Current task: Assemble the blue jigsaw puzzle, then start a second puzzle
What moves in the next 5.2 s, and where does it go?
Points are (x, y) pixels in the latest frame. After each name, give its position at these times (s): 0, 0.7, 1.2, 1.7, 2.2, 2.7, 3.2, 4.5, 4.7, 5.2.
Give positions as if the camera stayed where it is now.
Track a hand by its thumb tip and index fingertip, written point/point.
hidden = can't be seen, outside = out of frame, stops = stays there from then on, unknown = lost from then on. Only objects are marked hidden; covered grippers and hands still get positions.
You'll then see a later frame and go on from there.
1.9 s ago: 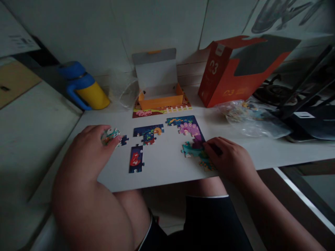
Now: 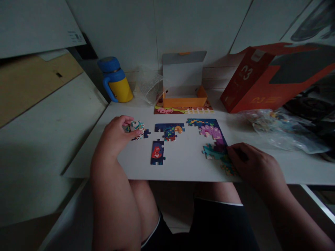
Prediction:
white and teal puzzle piece: (136, 125) (135, 126) (195, 155) (200, 165) (200, 165) (213, 166) hidden (212, 165) stops
left hand: (142, 131)/(134, 121) (142, 132)/(129, 120) (198, 165)/(193, 150) (203, 176)/(201, 162) (201, 175)/(199, 163) (215, 177)/(212, 163) (222, 173)/(224, 169) (137, 128)/(127, 128) (137, 128)/(129, 128) (135, 128)/(129, 126)

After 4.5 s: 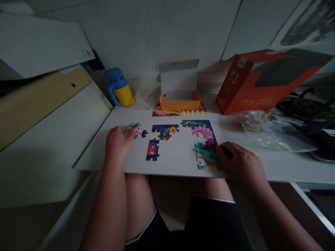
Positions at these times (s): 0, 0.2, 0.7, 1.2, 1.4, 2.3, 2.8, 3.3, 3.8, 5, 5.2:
teal puzzle piece with orange coral: (130, 128) (130, 128) (130, 128) (131, 128) (132, 129) (174, 154) (166, 157) (165, 157) (165, 158) (162, 158) (163, 159)
right hand: (217, 150)/(219, 152) (217, 149)/(219, 152) (217, 149)/(219, 152) (217, 149)/(219, 152) (217, 150)/(219, 152) (217, 148)/(219, 152) (217, 149)/(219, 152) (219, 149)/(219, 151) (172, 164)/(169, 153) (168, 165)/(161, 163) (170, 165)/(165, 156)

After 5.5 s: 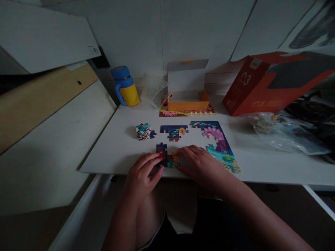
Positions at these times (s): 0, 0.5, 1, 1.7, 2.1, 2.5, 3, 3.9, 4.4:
dark blue puzzle section with red creature: (162, 155) (163, 154) (163, 155) (162, 146) stops
left hand: (161, 167)/(164, 160) (160, 165)/(164, 161) (160, 164)/(164, 160) (160, 154)/(165, 149) (161, 153)/(166, 148) (160, 154)/(163, 148) (159, 154)/(163, 149) (159, 153)/(162, 150) (161, 151)/(163, 149)
right hand: (182, 166)/(178, 157) (181, 168)/(176, 157) (183, 169)/(177, 158) (184, 170)/(179, 165) (184, 171)/(180, 165) (180, 157)/(176, 154) (168, 140)/(165, 137) (169, 141)/(167, 138) (169, 138)/(168, 135)

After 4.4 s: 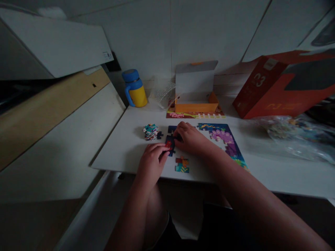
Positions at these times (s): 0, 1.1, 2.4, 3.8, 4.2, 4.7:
large puzzle section with pink shell: (226, 139) (226, 139) (226, 139) (220, 136) stops
left hand: (167, 152)/(170, 150) (169, 147)/(172, 145) (174, 151)/(177, 141) (175, 146)/(176, 138) (174, 145)/(175, 139) (151, 134)/(140, 128)
right hand: (176, 140)/(175, 137) (181, 129)/(179, 126) (180, 133)/(178, 128) (222, 146)/(217, 135) stops

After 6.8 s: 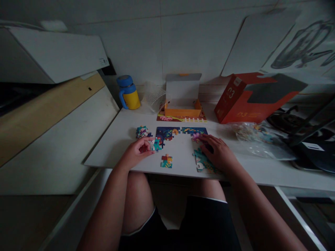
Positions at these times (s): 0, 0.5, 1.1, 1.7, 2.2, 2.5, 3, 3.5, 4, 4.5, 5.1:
teal puzzle piece with pink and white tabs: (155, 144) (155, 144) (156, 145) (155, 145) (155, 143) (156, 143) (153, 144) (155, 140) (179, 150) (171, 149) (177, 147)
left hand: (154, 152)/(154, 141) (154, 152)/(154, 141) (155, 152)/(153, 142) (155, 152)/(153, 142) (156, 150)/(151, 142) (157, 150)/(152, 144) (157, 151)/(149, 143) (156, 153)/(149, 146) (161, 156)/(157, 153) (158, 153)/(158, 155) (154, 149)/(154, 153)
right hand: (202, 146)/(198, 138) (202, 146)/(199, 138) (202, 146)/(198, 138) (202, 146)/(199, 139) (202, 146)/(198, 138) (202, 146)/(198, 139) (197, 144)/(193, 140) (157, 139)/(159, 143) (182, 149)/(183, 146) (175, 144)/(172, 143) (178, 142)/(175, 141)

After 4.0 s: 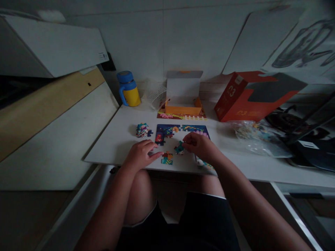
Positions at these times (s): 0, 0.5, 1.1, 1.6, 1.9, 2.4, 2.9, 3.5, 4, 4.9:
teal puzzle piece with pink and white tabs: (180, 147) (172, 146) (178, 144) (179, 140) (182, 136) (210, 135) (218, 147) stops
teal puzzle piece with purple markings: (142, 128) (142, 128) (142, 128) (142, 127) (142, 128) (142, 127) (141, 129) (182, 157) (177, 159) (177, 159)
left hand: (162, 153)/(158, 150) (158, 150)/(159, 152) (155, 146)/(155, 150) (145, 133)/(137, 125) (145, 131)/(138, 126) (146, 131)/(140, 125) (146, 134)/(136, 127) (174, 168)/(171, 156) (168, 175)/(171, 165) (172, 178)/(175, 163)
right hand: (182, 146)/(183, 143) (175, 141)/(172, 140) (178, 139)/(175, 138) (181, 135)/(178, 135) (185, 131)/(184, 130) (214, 129)/(212, 128) (221, 141)/(220, 141) (185, 153)/(182, 152) (181, 155)/(180, 156) (181, 158)/(178, 158)

